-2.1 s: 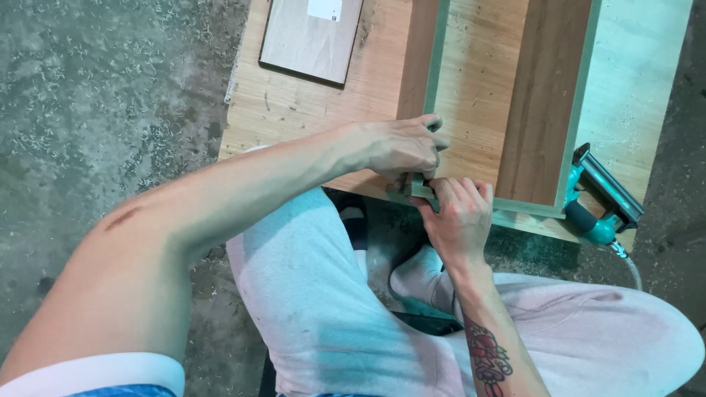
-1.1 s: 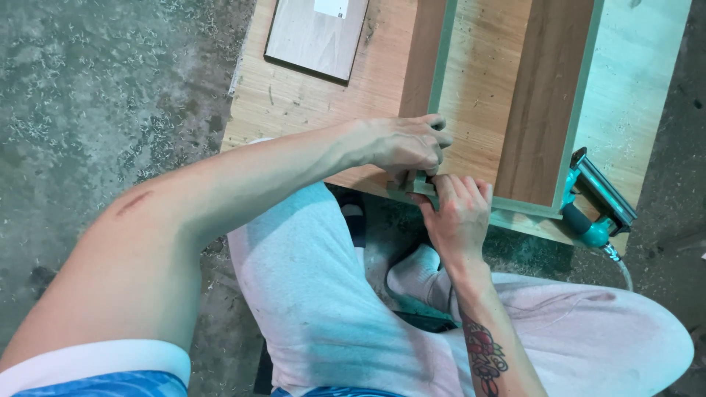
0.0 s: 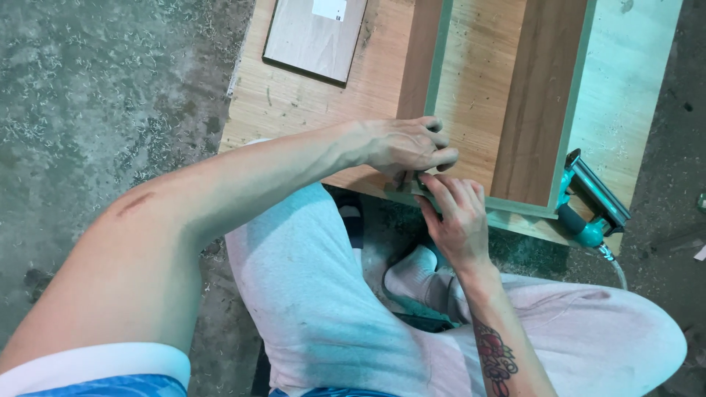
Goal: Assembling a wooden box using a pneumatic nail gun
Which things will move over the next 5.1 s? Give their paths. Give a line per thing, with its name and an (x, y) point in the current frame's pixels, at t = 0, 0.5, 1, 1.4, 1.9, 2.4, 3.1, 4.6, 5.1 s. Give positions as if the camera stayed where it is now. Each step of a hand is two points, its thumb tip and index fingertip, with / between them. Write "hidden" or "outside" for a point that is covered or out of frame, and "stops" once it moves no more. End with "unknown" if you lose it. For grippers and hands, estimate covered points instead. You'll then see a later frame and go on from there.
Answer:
left hand: (392, 181)/(437, 163) (390, 176)/(438, 161) (390, 174)/(445, 152) (391, 177)/(433, 163) (390, 177)/(426, 146) (421, 177)/(420, 162) (407, 182)/(430, 173) (404, 190)/(406, 175) (405, 187)/(408, 177)
right hand: (414, 195)/(420, 174) (416, 193)/(419, 175) (419, 189)/(424, 175) (420, 190)/(424, 176) (420, 190)/(423, 174) (418, 187)/(424, 173) (418, 191)/(448, 173) (426, 184)/(434, 164) (429, 185)/(436, 167)

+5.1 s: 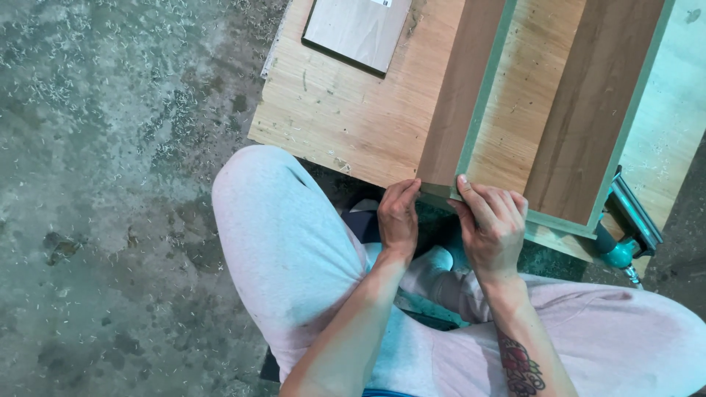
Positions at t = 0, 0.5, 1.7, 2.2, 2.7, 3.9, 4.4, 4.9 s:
left hand: (418, 191)/(422, 181) (418, 190)/(420, 181) (423, 193)/(421, 181) (445, 210)/(433, 177) (445, 197)/(452, 179) (442, 203)/(449, 179) (439, 199)/(449, 180) (428, 209)/(428, 175)

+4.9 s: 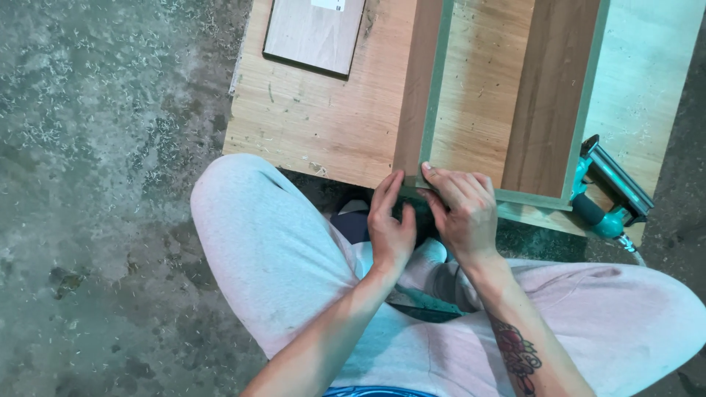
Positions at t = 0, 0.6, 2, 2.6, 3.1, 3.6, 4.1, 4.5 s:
left hand: (409, 205)/(403, 172) (417, 199)/(410, 171) (404, 196)/(417, 178) (407, 196)/(412, 180) (408, 194)/(409, 179) (401, 194)/(408, 176) (397, 193)/(406, 176) (399, 193)/(414, 176)
right hand: (416, 188)/(420, 169) (428, 90)/(434, 118) (402, 161)/(433, 193) (406, 159)/(437, 194) (406, 160)/(435, 190) (405, 153)/(438, 196) (404, 153)/(440, 196) (396, 154)/(433, 191)

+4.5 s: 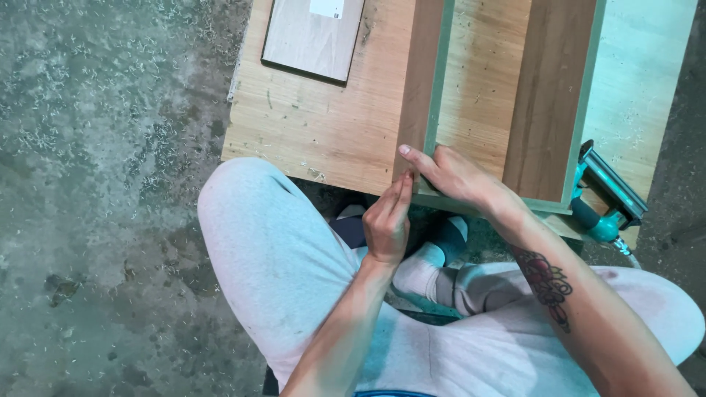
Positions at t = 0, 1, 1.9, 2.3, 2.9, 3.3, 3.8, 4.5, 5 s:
teal pneumatic nail gun: (606, 195) (606, 195) (606, 195) (606, 195) (606, 195) (606, 195) (608, 181) (604, 270) (473, 250)
left hand: (400, 192)/(415, 174) (402, 190)/(413, 168) (406, 189)/(422, 174) (406, 185)/(418, 170) (413, 187)/(429, 159) (405, 179)/(429, 152) (403, 179)/(424, 161) (401, 177)/(425, 151) (406, 172)/(425, 151)
right hand: (397, 152)/(433, 190) (425, 189)/(423, 170) (429, 186)/(427, 173) (429, 185)/(426, 172) (426, 186)/(426, 173) (610, 184)/(627, 145) (559, 202)/(579, 169) (555, 260)/(576, 220) (453, 277)/(449, 228)

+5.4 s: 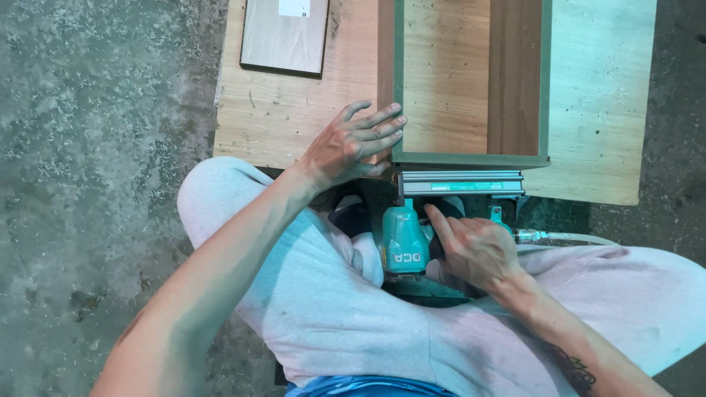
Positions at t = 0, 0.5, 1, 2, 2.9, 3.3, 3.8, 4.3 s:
teal pneumatic nail gun: (443, 216) (442, 217) (443, 216) (440, 215) (640, 151) (623, 153) (620, 162) (620, 162)
left hand: (391, 158)/(405, 134) (390, 158)/(406, 132) (390, 158)/(405, 132) (391, 156)/(406, 131) (401, 170)/(389, 136) (411, 177)/(397, 143) (411, 181)/(401, 159) (404, 172)/(402, 157)
right hand: (440, 247)/(430, 204) (433, 241)/(430, 207) (441, 234)/(429, 205) (437, 235)/(429, 210) (632, 167)/(644, 147) (604, 183)/(629, 150) (477, 113)/(484, 93) (421, 122)/(442, 146)

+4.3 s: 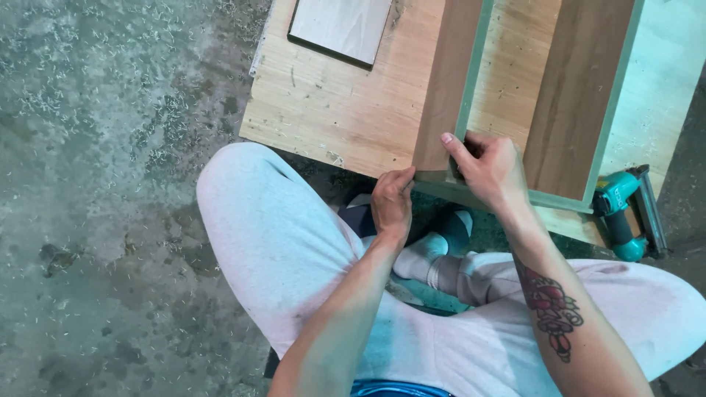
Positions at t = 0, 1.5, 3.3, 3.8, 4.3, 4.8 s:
teal pneumatic nail gun: (629, 213) (629, 213) (631, 287) (454, 244) (443, 235) (443, 233)
left hand: (413, 183)/(415, 167) (415, 182)/(419, 174) (412, 178)/(412, 177) stops
right hand: (446, 138)/(462, 167) (646, 237)/(667, 210) (623, 331)/(605, 259) (443, 269)/(439, 229) (437, 261)/(432, 222) (435, 259)/(431, 221)

